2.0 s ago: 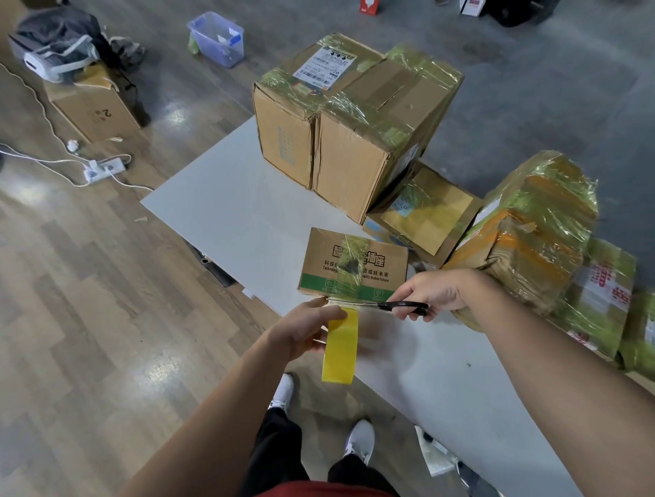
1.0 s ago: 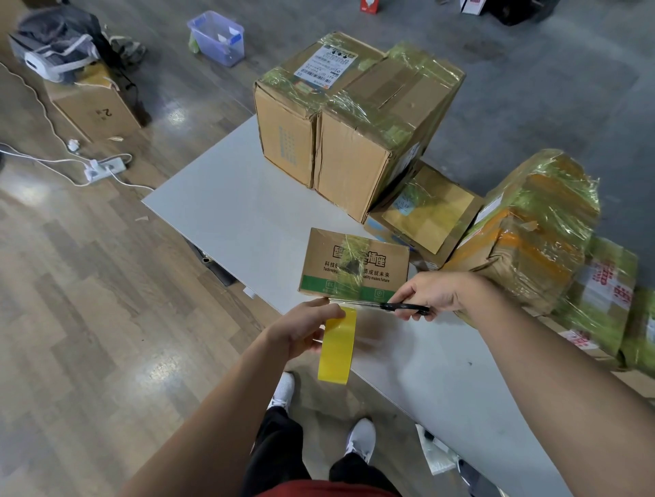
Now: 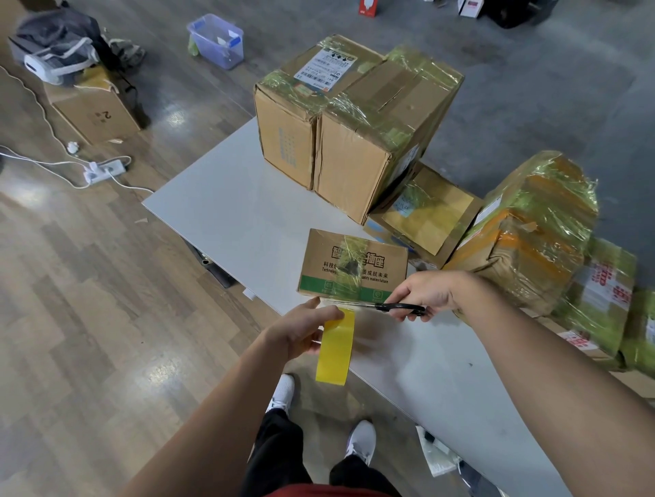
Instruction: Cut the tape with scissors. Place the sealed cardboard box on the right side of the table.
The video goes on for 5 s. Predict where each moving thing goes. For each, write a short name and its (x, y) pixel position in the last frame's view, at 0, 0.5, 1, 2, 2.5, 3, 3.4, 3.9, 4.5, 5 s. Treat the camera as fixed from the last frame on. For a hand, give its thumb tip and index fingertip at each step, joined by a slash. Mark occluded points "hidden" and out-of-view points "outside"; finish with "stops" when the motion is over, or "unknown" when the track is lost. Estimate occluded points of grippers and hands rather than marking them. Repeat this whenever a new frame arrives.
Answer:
black-handled scissors: (382, 306) (379, 305) (380, 302) (505, 404) (520, 409) (533, 425) stops
yellow tape roll: (336, 347) (337, 347) (333, 350) (456, 391) (490, 401) (480, 399) stops
small cardboard box with green stripe: (354, 266) (354, 266) (354, 266) (354, 266) (354, 266) (354, 266) (354, 266) (359, 292) (361, 299) (379, 295)
left hand: (344, 317)/(331, 301) (346, 318)/(330, 297) (341, 318)/(320, 297) (448, 364)/(454, 375) (467, 370)/(477, 380) (459, 337)/(467, 344) (385, 262)/(388, 271) (366, 285)/(351, 262) (358, 295)/(355, 269) (367, 290)/(372, 264)
right hand: (390, 315)/(385, 313) (385, 314)/(381, 314) (387, 313)/(382, 308) (497, 418)/(513, 411) (546, 426)/(547, 416) (511, 355)/(506, 359) (420, 296)/(413, 306) (381, 283)/(405, 290) (365, 299)/(410, 286) (395, 284)/(417, 289)

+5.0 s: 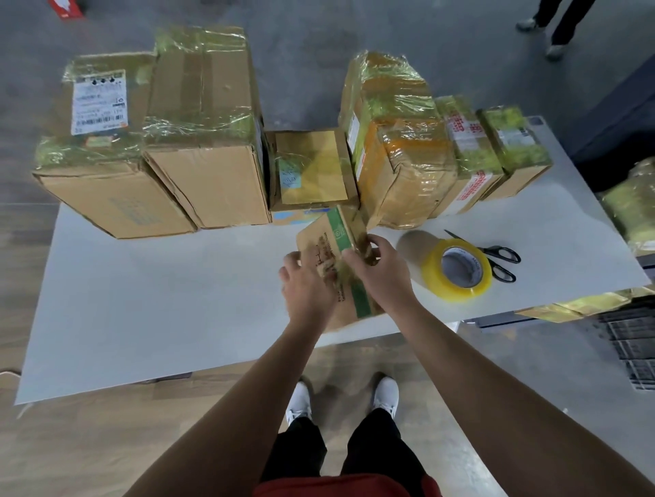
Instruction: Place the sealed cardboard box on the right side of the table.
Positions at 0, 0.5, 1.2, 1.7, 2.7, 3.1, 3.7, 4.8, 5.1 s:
small cardboard box with green stripe: (340, 266) (330, 261) (333, 261) (332, 273) (333, 263) (342, 253) (425, 223) (621, 110) (601, 119)
left hand: (328, 271)/(311, 247) (324, 252)/(326, 250) (308, 263)/(327, 264) (312, 269)/(313, 276) (305, 255)/(318, 266) (342, 255)/(339, 251) (421, 229)/(418, 217) (609, 135)/(607, 111) (620, 136)/(630, 133)
right hand: (345, 248)/(361, 236) (333, 243)/(347, 229) (339, 243)/(341, 249) (338, 256)/(358, 247) (352, 246)/(349, 257) (370, 237)/(367, 249) (486, 213)/(458, 220) outside/(648, 127) (645, 125)/(641, 122)

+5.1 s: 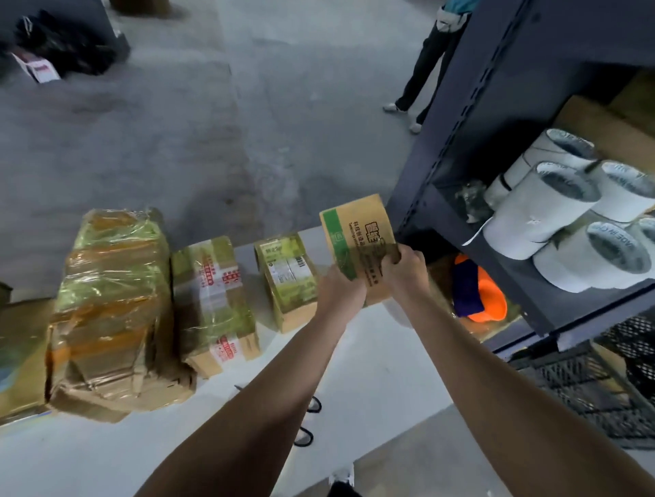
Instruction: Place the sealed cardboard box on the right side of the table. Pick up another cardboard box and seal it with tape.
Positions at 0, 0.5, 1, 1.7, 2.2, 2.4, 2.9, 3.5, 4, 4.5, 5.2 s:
small cardboard box with green stripe: (361, 246) (352, 258) (352, 251) (362, 255) stops
small yellow-taped box with white label: (288, 280) (288, 280) (288, 280) (297, 281) (306, 280) (303, 293) (255, 430) outside outside outside outside
left hand: (354, 280)/(365, 274) (375, 286)/(377, 283) (363, 274)/(365, 271) (293, 287)/(277, 282) (292, 284)/(273, 266) (288, 294)/(264, 278) (218, 404)/(198, 423) (65, 491)/(74, 474) outside/(72, 472) outside (64, 486)/(48, 477)
right hand: (390, 254)/(394, 246) (372, 283)/(371, 262) (368, 271)/(360, 264) (313, 275)/(312, 266) (327, 259)/(334, 266) (330, 268)/(334, 275) (276, 360)/(279, 372) (141, 431)/(162, 450) (134, 472)/(130, 496) outside/(152, 433) (135, 476)/(151, 481)

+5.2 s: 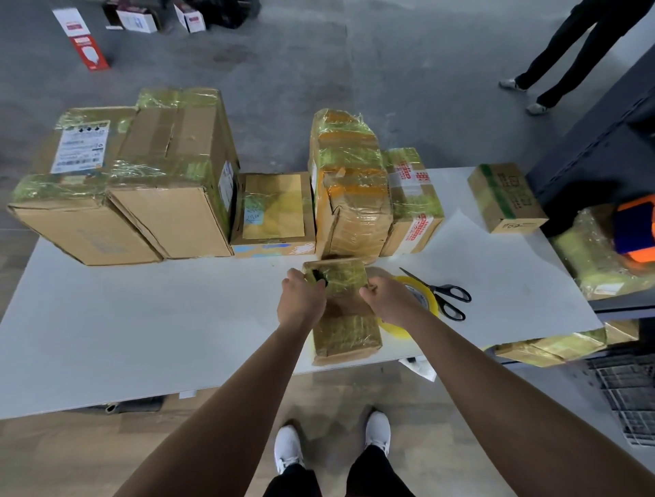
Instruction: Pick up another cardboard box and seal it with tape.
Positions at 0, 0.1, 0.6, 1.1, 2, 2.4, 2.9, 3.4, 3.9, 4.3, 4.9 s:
yellow tape roll: (411, 305) (411, 305) (411, 305) (404, 307) (401, 264) (385, 261) (390, 275) (385, 256) (391, 246) (383, 249) (367, 261)
left hand: (320, 279)/(301, 276) (320, 278)/(300, 277) (318, 274)/(300, 262) (386, 279)/(386, 271) (380, 243)/(376, 271) (357, 257)/(353, 247) (364, 254)/(371, 250) (337, 242)/(343, 246) (346, 259)/(356, 261) (308, 269)/(321, 273) (294, 281)/(295, 279)
right hand: (363, 287)/(369, 295) (362, 287)/(373, 297) (366, 279)/(375, 295) (423, 292)/(429, 287) (419, 260)/(417, 239) (404, 249)/(403, 233) (399, 251)/(398, 243) (409, 228)/(400, 249) (420, 189)/(391, 218) (391, 194)/(392, 238) (346, 232)/(381, 250)

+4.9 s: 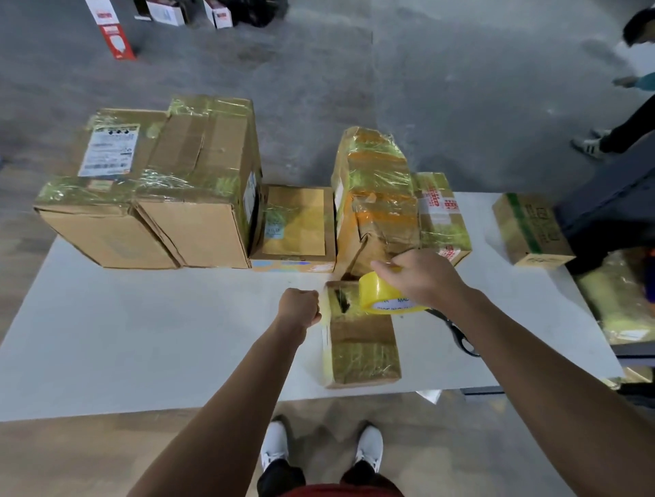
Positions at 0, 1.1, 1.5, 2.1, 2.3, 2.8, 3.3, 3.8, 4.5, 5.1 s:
yellow tape roll: (391, 293) (377, 294) (380, 296) (408, 290) (415, 292) (436, 299) (426, 307) (378, 286) (364, 284) (388, 296)
small yellow-taped box with white label: (359, 336) (359, 336) (359, 336) (366, 334) (362, 334) (363, 333) (348, 333) (339, 331) (325, 328) (322, 328)
left hand: (312, 303)/(314, 303) (323, 286)/(321, 284) (335, 292)/(331, 279) (376, 323)/(356, 284) (374, 322)/(355, 285) (390, 326)/(356, 287) (382, 323)/(352, 277) (334, 320)/(315, 277) (320, 308)/(315, 268) (328, 309)/(315, 272)
right hand: (373, 262)/(409, 285) (360, 265)/(395, 285) (373, 281)/(386, 293) (388, 274)/(423, 282) (389, 272)/(413, 286) (411, 285)/(434, 293) (402, 289)/(434, 299) (364, 269)/(370, 280) (351, 267)/(361, 277) (367, 279)/(403, 286)

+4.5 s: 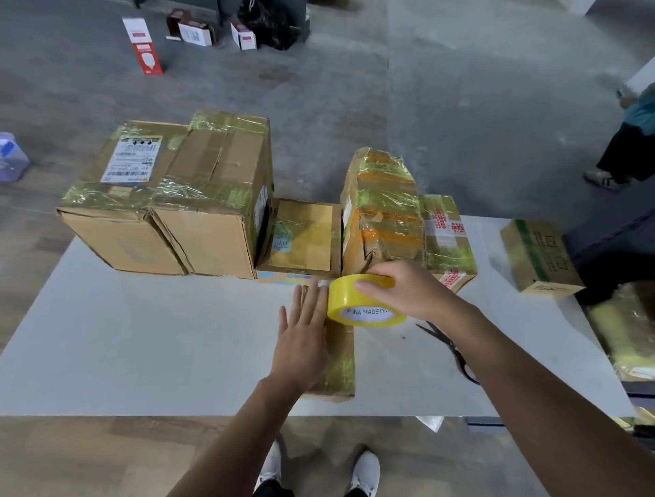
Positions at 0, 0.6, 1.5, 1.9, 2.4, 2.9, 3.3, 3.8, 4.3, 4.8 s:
yellow tape roll: (366, 301) (390, 314) (378, 311) (382, 312) (352, 304) (383, 305) (403, 320) (397, 327) (386, 312) (382, 303)
small yellow-taped box with white label: (325, 343) (323, 342) (337, 350) (335, 348) (325, 349) (336, 348) (338, 350) (328, 349) (332, 350) (335, 347)
left hand: (322, 322)/(319, 282) (330, 324)/(319, 286) (338, 335)/(333, 288) (322, 338)/(318, 297) (326, 332)/(307, 289) (341, 330)/(332, 288) (347, 330)/(332, 291) (376, 347)/(347, 296) (347, 338)/(339, 288) (327, 334)/(318, 296)
right hand: (355, 283)/(364, 294) (370, 296)/(406, 305) (366, 291)/(376, 302) (369, 290)/(382, 300) (332, 282)/(361, 299) (362, 285)/(369, 293) (387, 300)/(416, 315) (384, 307)/(409, 321) (373, 288)/(390, 304) (368, 281)/(384, 291)

